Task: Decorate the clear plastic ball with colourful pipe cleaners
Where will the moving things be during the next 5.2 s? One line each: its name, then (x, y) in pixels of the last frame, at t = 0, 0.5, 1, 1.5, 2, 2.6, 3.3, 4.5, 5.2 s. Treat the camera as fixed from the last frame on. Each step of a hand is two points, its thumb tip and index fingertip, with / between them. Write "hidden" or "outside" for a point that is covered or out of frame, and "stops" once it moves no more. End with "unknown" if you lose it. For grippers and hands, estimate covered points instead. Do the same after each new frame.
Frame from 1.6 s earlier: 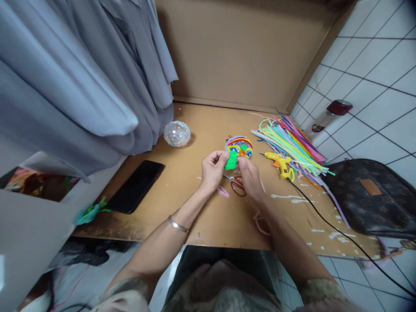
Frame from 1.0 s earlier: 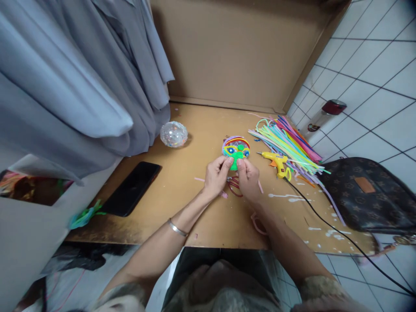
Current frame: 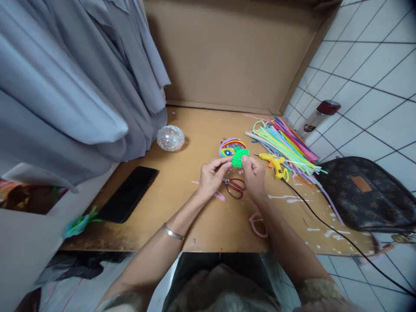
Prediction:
green pipe cleaner piece: (239, 159) (236, 161) (237, 160) (239, 160) (238, 161) (241, 159) (241, 159) (233, 163) (233, 168)
left hand: (232, 162)/(234, 159) (231, 161)/(231, 158) (232, 163)/(234, 159) (233, 164)/(235, 159) (231, 162)/(234, 159) (233, 164)/(235, 159) (232, 161)/(230, 163) (230, 162)/(227, 165) (230, 163)/(227, 166)
right hand: (243, 156)/(242, 171) (239, 158)/(239, 172) (240, 157)/(240, 171) (241, 156)/(242, 170) (239, 157)/(239, 173) (243, 156)/(241, 172) (245, 157)/(241, 172) (239, 158)/(239, 159) (235, 163)/(234, 162)

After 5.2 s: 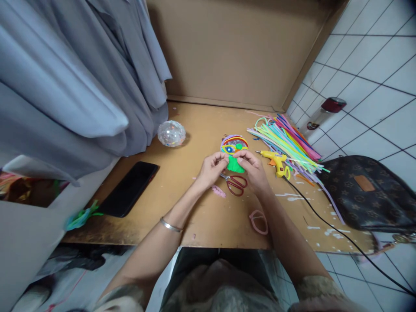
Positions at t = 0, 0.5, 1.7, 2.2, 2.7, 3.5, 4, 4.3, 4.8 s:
right hand: (237, 160)/(235, 158) (237, 163)/(237, 161) (239, 162)/(240, 162) (236, 159)/(238, 161) (235, 160)/(237, 163) (237, 156)/(235, 162) (238, 156)/(238, 162) stops

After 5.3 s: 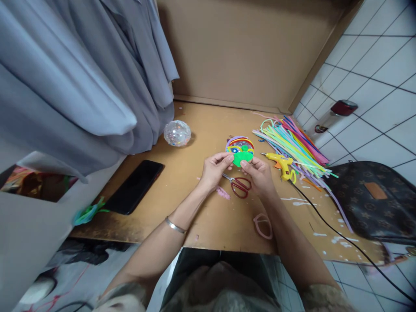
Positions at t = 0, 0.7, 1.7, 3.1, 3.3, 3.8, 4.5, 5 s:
green pipe cleaner piece: (242, 159) (244, 159) (243, 160) (236, 166) (237, 167) (266, 137) (250, 140) (249, 144)
clear ball decorated with colourful pipe cleaners: (240, 146) (240, 146) (240, 146) (240, 146) (240, 146) (245, 148) (237, 154) (237, 154)
left hand: (237, 157)/(235, 157) (238, 161)/(236, 156) (242, 166)/(234, 161) (238, 160)/(234, 165) (239, 162)/(234, 166) (253, 156)/(244, 132) (242, 162)/(231, 141) (241, 163)/(231, 142)
right hand: (240, 163)/(242, 166) (242, 163)/(243, 166) (245, 159)/(247, 168) (233, 169)/(238, 172) (233, 169)/(239, 173) (264, 137)/(266, 142) (250, 142)/(250, 141) (248, 145)/(248, 145)

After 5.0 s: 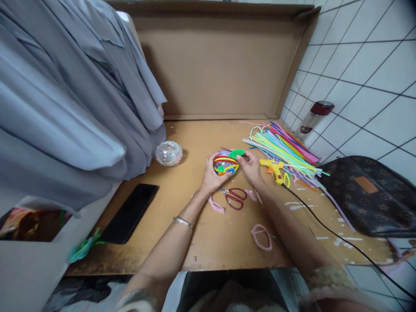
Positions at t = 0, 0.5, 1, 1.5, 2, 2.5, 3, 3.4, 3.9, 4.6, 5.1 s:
left hand: (232, 174)/(220, 155) (231, 173)/(219, 154) (228, 168)/(221, 155) (226, 167)/(222, 159) (225, 166)/(220, 156) (218, 162)/(215, 151) (220, 163)/(216, 152) (227, 167)/(217, 151) (229, 168)/(219, 152) (225, 166)/(217, 152) (225, 165)/(217, 152)

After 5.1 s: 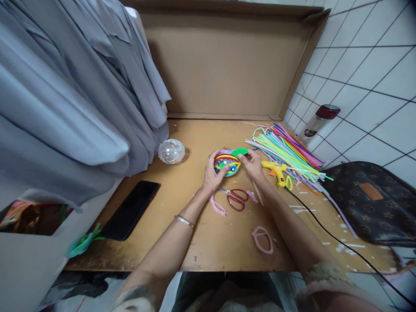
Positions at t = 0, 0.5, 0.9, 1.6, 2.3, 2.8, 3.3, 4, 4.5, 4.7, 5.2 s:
left hand: (228, 165)/(220, 152) (228, 166)/(221, 152) (228, 166)/(221, 152) (228, 166)/(225, 155) (227, 165)/(224, 154) (227, 166)/(224, 154) (222, 161)/(224, 155) (221, 160)/(223, 156) (216, 159)/(222, 154) (216, 159)/(220, 153) (220, 161)/(222, 154)

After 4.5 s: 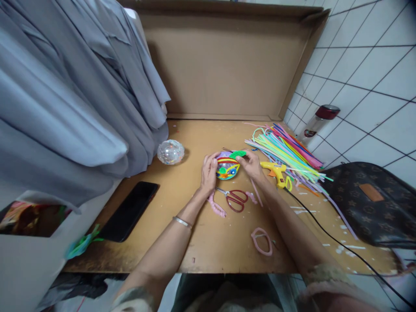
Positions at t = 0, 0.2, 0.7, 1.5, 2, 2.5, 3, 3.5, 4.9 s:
green pipe cleaner piece: (238, 154) (238, 154) (239, 154) (240, 153) (240, 154) (241, 153) (244, 154) (244, 153) (219, 164)
left hand: (215, 160)/(220, 155) (215, 160)/(219, 153) (218, 161)/(221, 155) (220, 162)/(222, 155) (220, 163)/(222, 155) (220, 162)/(222, 155) (218, 162)/(220, 155) (215, 161)/(218, 157) (214, 169)/(214, 171)
right hand: (235, 156)/(236, 159) (236, 156)/(236, 158) (237, 156)/(237, 158) (238, 156)/(239, 157) (238, 156)/(239, 157) (238, 155)/(239, 156) (240, 156)/(241, 155) (241, 156)/(241, 156) (222, 167)/(221, 172)

